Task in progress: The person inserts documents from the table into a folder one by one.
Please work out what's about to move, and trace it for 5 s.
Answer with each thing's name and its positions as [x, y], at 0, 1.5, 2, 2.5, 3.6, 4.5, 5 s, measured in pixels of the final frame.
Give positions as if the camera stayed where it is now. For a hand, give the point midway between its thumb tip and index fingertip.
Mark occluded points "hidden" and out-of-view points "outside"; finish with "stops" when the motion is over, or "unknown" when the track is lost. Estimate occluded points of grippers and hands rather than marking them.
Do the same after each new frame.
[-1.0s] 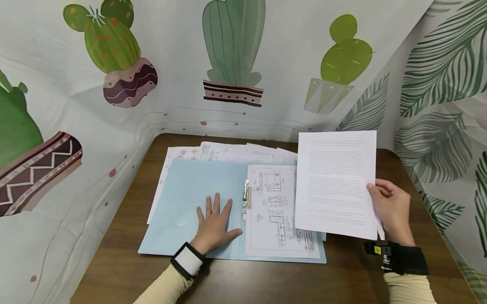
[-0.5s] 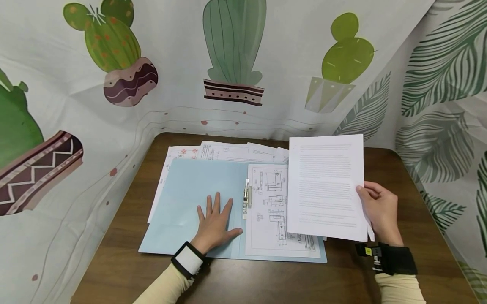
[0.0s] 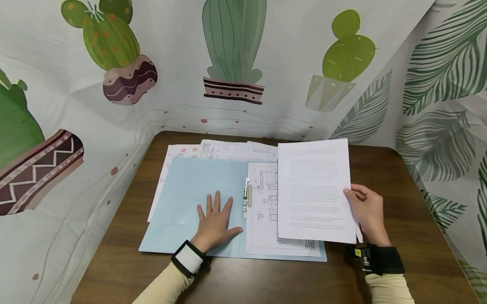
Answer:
white sheet with a full page of text: [316, 191] [290, 201] [285, 203] [283, 204] [282, 206] stops
right hand: [342, 186] [316, 195] [310, 196] [309, 197] [306, 200] stops

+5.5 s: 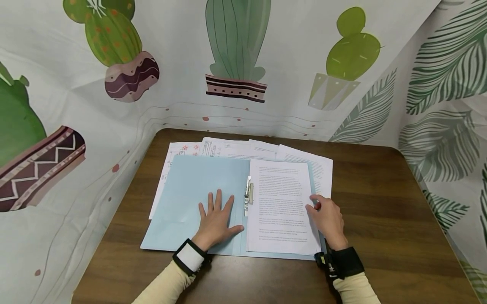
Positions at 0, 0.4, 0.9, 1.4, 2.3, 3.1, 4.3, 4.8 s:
right hand: [305, 202] [305, 202] [305, 202] [308, 200] [336, 161] [325, 158] [319, 164] [319, 164]

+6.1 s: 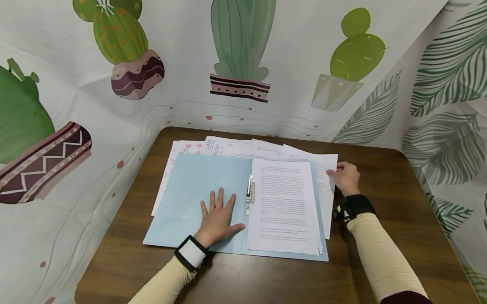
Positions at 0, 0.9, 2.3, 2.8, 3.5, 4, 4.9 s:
white sheet partly filled with text: [325, 182] [325, 183] [379, 155] [373, 155] [334, 178] [310, 190] [289, 202]
right hand: [329, 168] [331, 167] [424, 137] [414, 138] [362, 150] [332, 159] [310, 172]

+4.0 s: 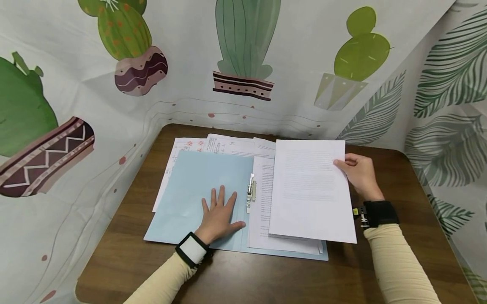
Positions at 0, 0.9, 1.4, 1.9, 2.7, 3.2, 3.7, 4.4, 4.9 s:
white sheet partly filled with text: [311, 189] [290, 201] [286, 204] stops
right hand: [334, 159] [311, 171] [305, 174] [305, 174] [305, 175] [304, 175] [303, 175] [306, 175] [311, 173]

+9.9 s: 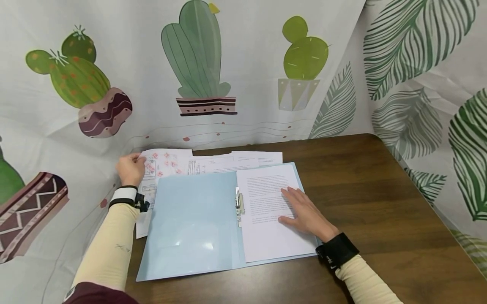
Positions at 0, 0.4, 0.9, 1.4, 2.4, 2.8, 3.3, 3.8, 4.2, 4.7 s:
technical drawing sheet with red stamps: [158, 170] [153, 174] [151, 165] [154, 147] [196, 140] [223, 151] [250, 167] [257, 177] [262, 184] [269, 186]
left hand: [140, 155] [131, 145] [127, 130] [128, 113] [162, 104] [188, 114] [211, 128] [220, 138] [222, 144] [214, 147]

